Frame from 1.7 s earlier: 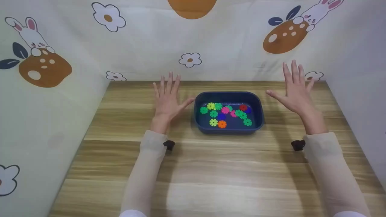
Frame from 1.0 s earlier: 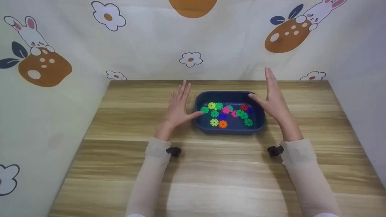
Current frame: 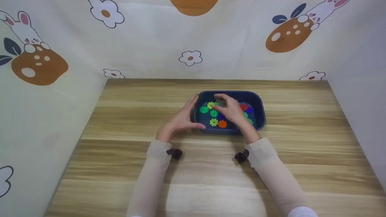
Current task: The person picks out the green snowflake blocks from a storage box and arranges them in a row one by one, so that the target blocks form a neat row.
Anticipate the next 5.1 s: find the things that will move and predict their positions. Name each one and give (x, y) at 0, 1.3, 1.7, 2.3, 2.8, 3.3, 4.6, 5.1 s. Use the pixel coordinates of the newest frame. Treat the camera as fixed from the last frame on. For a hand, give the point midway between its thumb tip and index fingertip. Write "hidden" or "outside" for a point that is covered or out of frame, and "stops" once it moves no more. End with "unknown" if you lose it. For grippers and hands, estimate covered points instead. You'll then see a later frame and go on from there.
green snowflake block: (204, 110) hidden hidden (204, 122) (206, 119) (211, 109) (238, 88) (248, 84)
right hand: (211, 102) (197, 121) (198, 123) (202, 122) (205, 116) (210, 107) (238, 86) (249, 82)

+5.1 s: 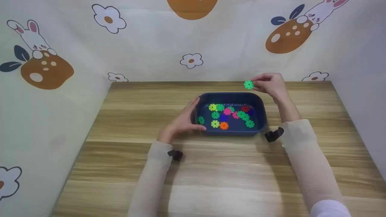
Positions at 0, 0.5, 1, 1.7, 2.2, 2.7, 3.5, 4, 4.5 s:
green snowflake block: (249, 85) (257, 83) (265, 85) (271, 88) (269, 90) (264, 90) stops
right hand: (249, 83) (258, 81) (267, 84) (272, 88) (270, 90) (265, 91) stops

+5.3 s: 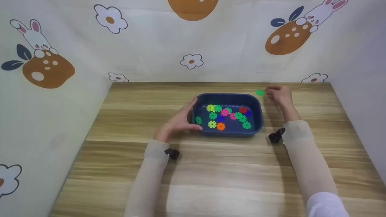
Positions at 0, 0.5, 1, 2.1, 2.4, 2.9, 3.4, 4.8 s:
right hand: (265, 90) (265, 88) (263, 85) (247, 90) (237, 93) (223, 99) (210, 106) (197, 125)

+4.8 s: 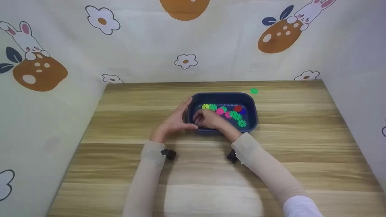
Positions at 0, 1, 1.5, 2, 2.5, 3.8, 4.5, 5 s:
green snowflake block: hidden hidden (201, 114) (207, 102) (216, 93) (244, 81) (256, 81) (260, 84)
right hand: (193, 125) (195, 125) (200, 112) (207, 101) (217, 91) (245, 80) (257, 82) (262, 85)

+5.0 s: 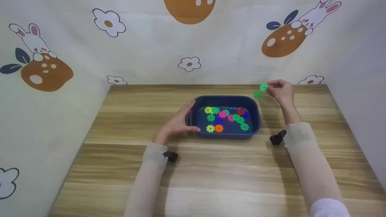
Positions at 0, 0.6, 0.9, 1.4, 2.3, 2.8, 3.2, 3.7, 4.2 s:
green snowflake block: (264, 87) (267, 92) (267, 94) stops
right hand: (266, 89) (268, 93) (267, 95) (267, 95) (269, 95) (268, 95) (265, 93) (255, 91) (239, 93)

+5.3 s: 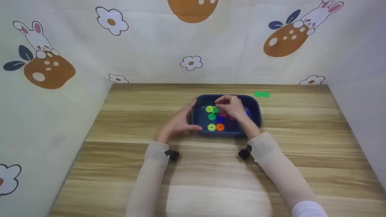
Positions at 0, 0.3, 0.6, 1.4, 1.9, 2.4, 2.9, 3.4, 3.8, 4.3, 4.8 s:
green snowflake block: (212, 116) (212, 116) (212, 116) (211, 118) (210, 119) (210, 114) (214, 107) (221, 100) (230, 95) (242, 89) (256, 85)
right hand: (214, 106) (211, 111) (211, 117) (210, 120) (208, 117) (208, 112) (211, 106) (220, 99) (230, 93) (242, 89) (257, 85)

